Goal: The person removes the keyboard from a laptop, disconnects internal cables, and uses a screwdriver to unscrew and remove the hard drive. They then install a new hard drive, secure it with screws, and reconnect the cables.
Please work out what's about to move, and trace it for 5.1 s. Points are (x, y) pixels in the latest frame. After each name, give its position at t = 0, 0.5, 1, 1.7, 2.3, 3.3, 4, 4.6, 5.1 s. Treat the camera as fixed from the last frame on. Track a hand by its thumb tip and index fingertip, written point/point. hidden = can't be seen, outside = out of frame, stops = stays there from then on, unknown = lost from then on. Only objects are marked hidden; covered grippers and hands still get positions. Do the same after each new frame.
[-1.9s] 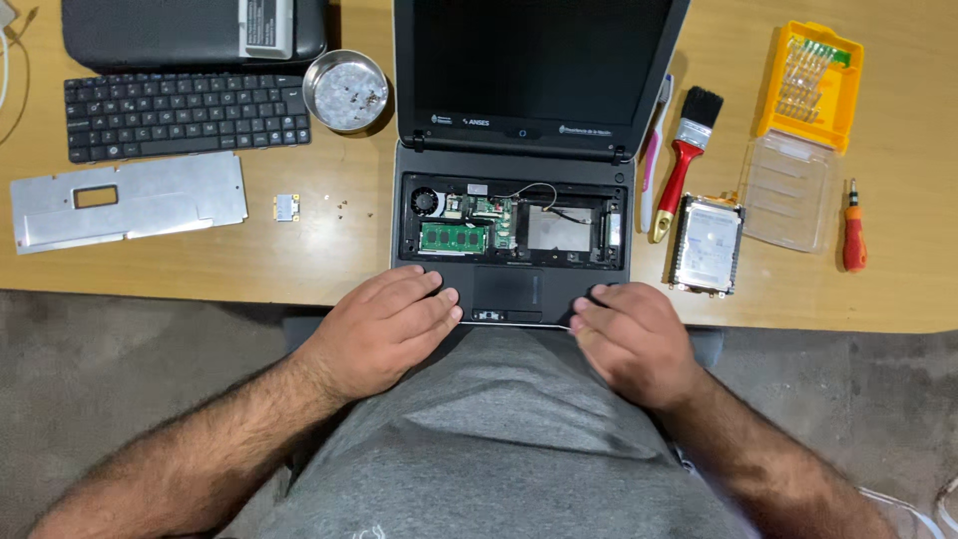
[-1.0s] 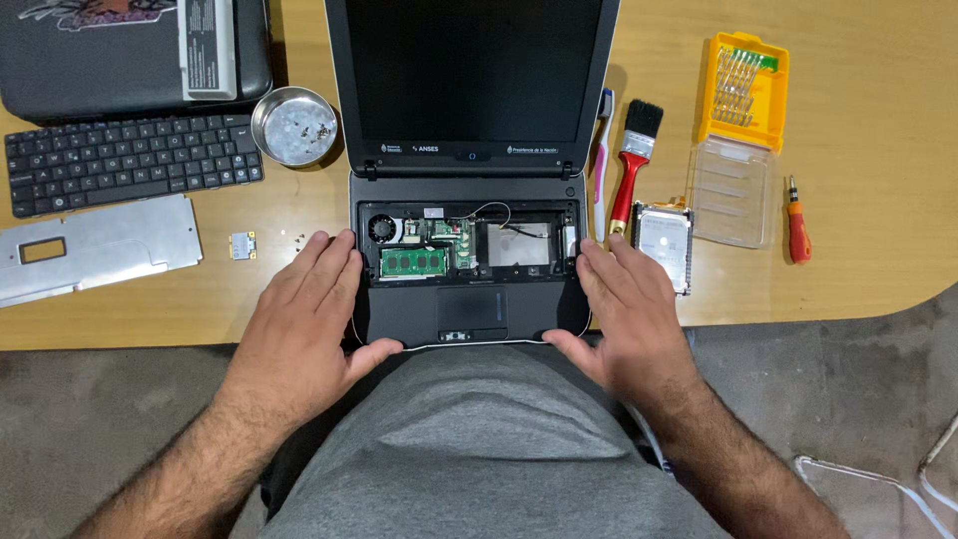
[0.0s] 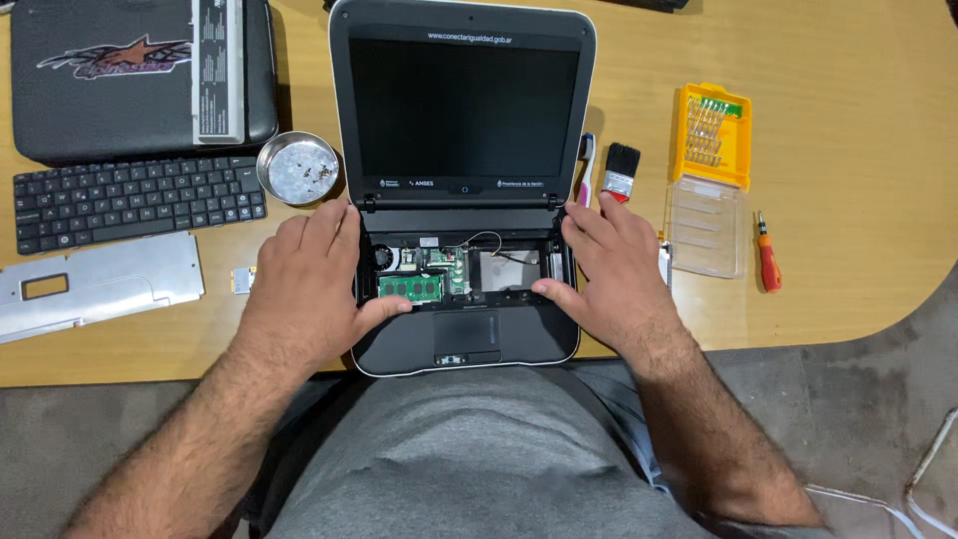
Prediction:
black netbook laptop: (461, 213) (462, 212) (461, 212) (459, 211) (459, 209) (462, 224) (465, 226) (474, 224) (456, 237)
left hand: (412, 304)/(353, 209) (415, 347)/(394, 261) (423, 372)/(417, 349) (416, 366)/(417, 323) (405, 350)/(391, 318) (363, 321)/(361, 273) (414, 399)/(395, 305) (402, 344)/(392, 245) (362, 285)/(387, 289)
right hand: (537, 287)/(563, 223) (535, 341)/(557, 275) (537, 363)/(540, 346) (547, 339)/(542, 318) (561, 325)/(563, 311) (574, 330)/(577, 327) (594, 360)/(583, 345) (585, 353)/(587, 348) (565, 360)/(567, 354)

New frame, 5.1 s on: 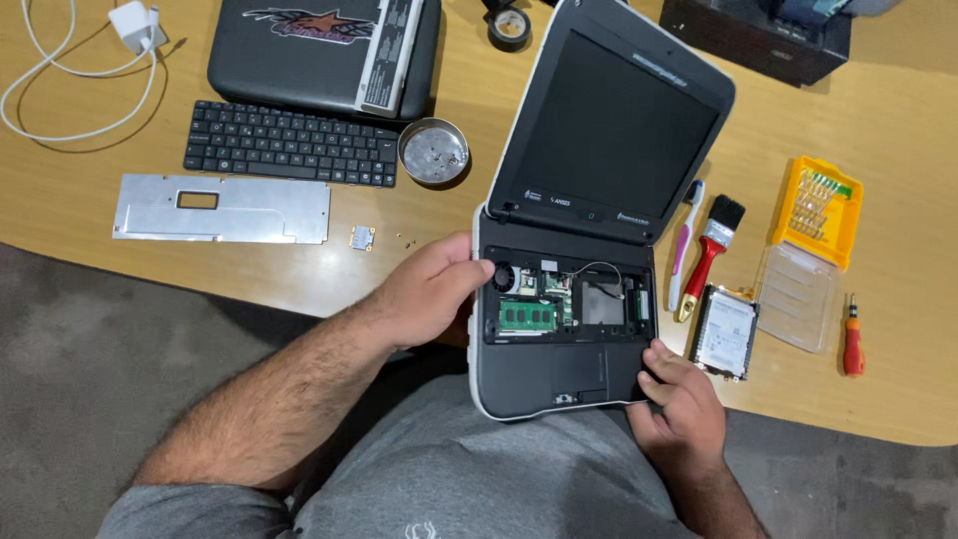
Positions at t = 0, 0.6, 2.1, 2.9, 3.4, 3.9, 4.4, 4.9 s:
black netbook laptop: (570, 243) (575, 238) (594, 223) (606, 244) (612, 260) (605, 289) (583, 272) (564, 249)
left hand: (486, 262)/(502, 273) (480, 212)/(465, 238) (504, 213)/(503, 178) (509, 191)/(516, 165) (510, 203)/(513, 178) (527, 306)/(495, 219) (494, 318)/(490, 231) (485, 295)/(481, 209)
right hand: (637, 386)/(642, 381) (635, 384)/(639, 380) (643, 377)/(671, 351) (738, 372)/(798, 281) (771, 407)/(778, 299) (676, 384)/(692, 319) (656, 375)/(680, 316) (641, 338)/(671, 294)

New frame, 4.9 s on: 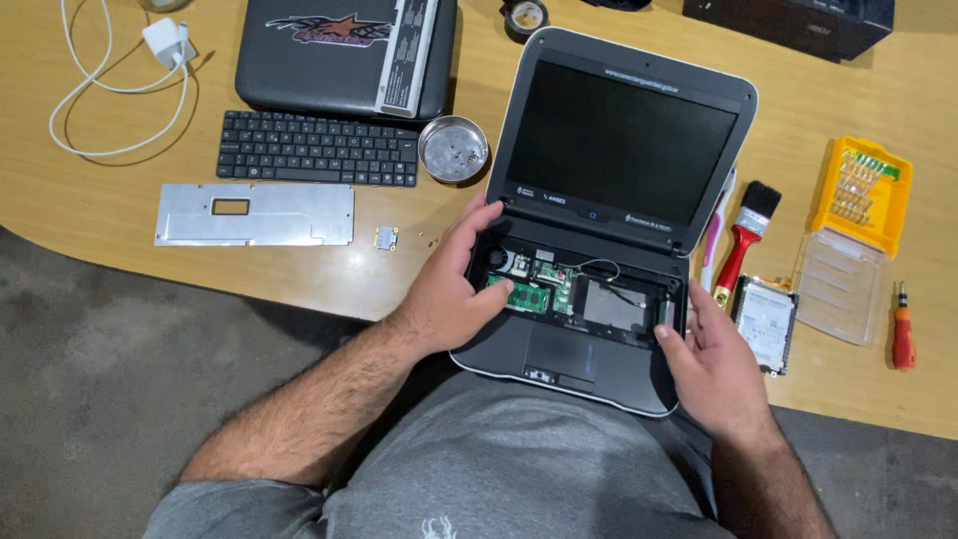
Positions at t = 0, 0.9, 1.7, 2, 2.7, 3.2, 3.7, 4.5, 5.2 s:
black netbook laptop: (587, 243) (591, 216) (590, 234) (587, 233) (587, 221) stops
left hand: (506, 291)/(500, 204) (370, 210)/(383, 177) (454, 260)/(452, 256) (451, 245)/(448, 246) (520, 332)/(518, 293) (522, 367)/(529, 307) (541, 299)/(538, 263) (536, 282)/(536, 261) (539, 279)/(538, 257)
right hand: (669, 331)/(700, 285) (687, 359)/(681, 324) (629, 386)/(645, 344) (616, 396)/(643, 345) (619, 389)/(643, 331) (623, 386)/(648, 334) (616, 284)/(625, 233) (607, 253)/(618, 251) (606, 278)/(614, 276)

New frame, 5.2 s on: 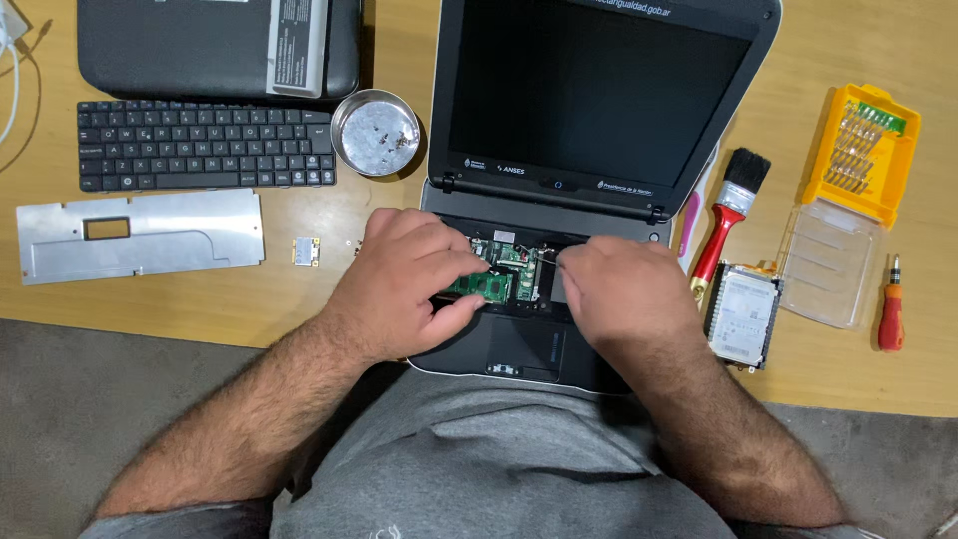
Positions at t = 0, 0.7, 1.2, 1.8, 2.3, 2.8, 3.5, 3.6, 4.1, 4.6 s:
small silver wireless card: (305, 252) (305, 252) (305, 252) (299, 251) (414, 296) (547, 287) (532, 282) (531, 285) stops
left hand: (485, 295)/(482, 269) (518, 319)/(509, 261) (257, 250)/(263, 221) (307, 271)/(298, 237) (419, 315)/(425, 284) (541, 302)/(524, 287) (485, 229)/(485, 219) (491, 247)/(495, 239) (495, 258)/(497, 243) (493, 293)/(492, 274)
right hand: (567, 277)/(577, 271) (547, 279)/(546, 272) (565, 265)/(555, 255) (585, 268)/(571, 260) (555, 317)/(558, 308) (543, 308)/(545, 297) (542, 297)/(549, 297) (539, 301)/(546, 301) (531, 305)/(539, 299) (534, 301)/(539, 295)

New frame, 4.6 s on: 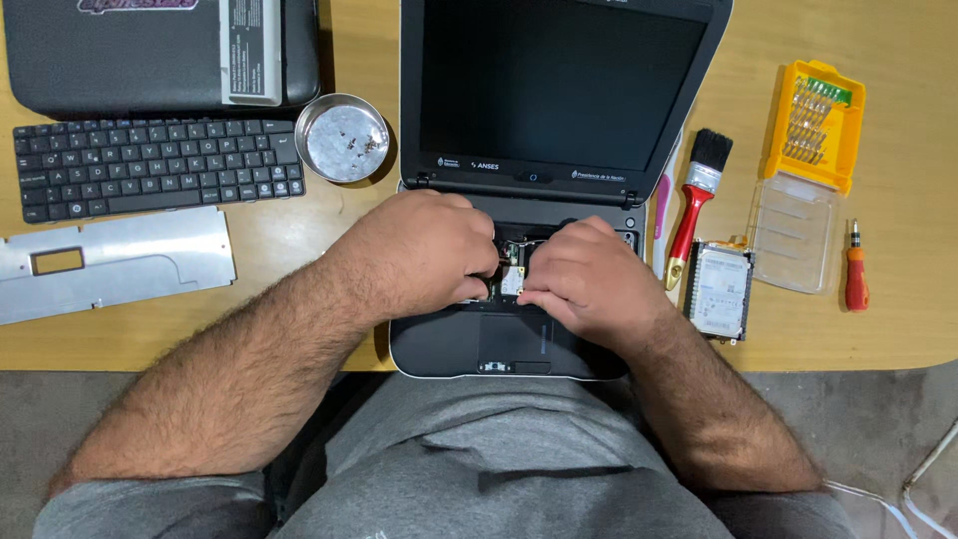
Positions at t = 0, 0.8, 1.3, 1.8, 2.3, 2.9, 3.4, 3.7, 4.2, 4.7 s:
red-orange screwdriver: (856, 273) (856, 273) (856, 273) (856, 273) (856, 273) (856, 273) (856, 273) (856, 273) (859, 269) (837, 274)
left hand: (482, 291)/(479, 272) (486, 296)/(495, 269) (487, 298)/(493, 270) (489, 298)/(492, 270) (488, 297)/(495, 269) (489, 296)/(495, 268) (489, 299)/(496, 267) (482, 297)/(495, 267) (441, 246)/(442, 238) (301, 265)/(316, 248)
right hand: (523, 296)/(527, 289) (527, 286)/(534, 276) (520, 284)/(533, 272) (520, 282)/(531, 274) (525, 280)/(531, 271) (524, 279)/(530, 272) (543, 299)/(552, 280) (834, 264)/(840, 249) (854, 292)/(860, 289) (815, 332)/(829, 311)

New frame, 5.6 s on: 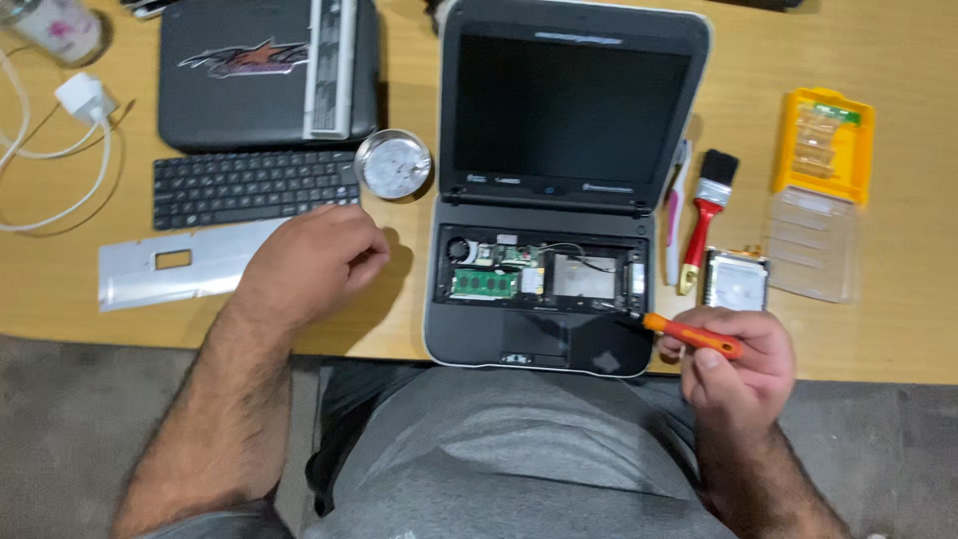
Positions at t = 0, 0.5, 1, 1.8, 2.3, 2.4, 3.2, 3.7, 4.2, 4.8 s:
red-orange screwdriver: (681, 332) (793, 217) (666, 147) (647, 160) (668, 155) (672, 157) (686, 152) (675, 172) (649, 174) (546, 227)
tiny dark screw: hidden hidden (565, 207) (562, 215) (563, 218) (565, 219) (578, 235) (578, 242) hidden hidden
left hand: (383, 257)/(380, 260) (565, 201)/(566, 200) (553, 206)/(557, 203) (559, 212)/(562, 210) (560, 216)/(563, 214) (560, 217)/(564, 214) (574, 230)/(576, 232) (570, 241)/(574, 244) (535, 242)/(545, 242) (538, 265)/(532, 274)
right hand: (702, 351)/(715, 332) (746, 268)/(757, 245) (677, 241)/(687, 223) (671, 250)/(684, 231) (670, 259)/(687, 233) (667, 260)/(687, 234) (662, 271)/(706, 233) (656, 254)/(708, 208) (655, 259)/(706, 213) (568, 287)/(569, 258)

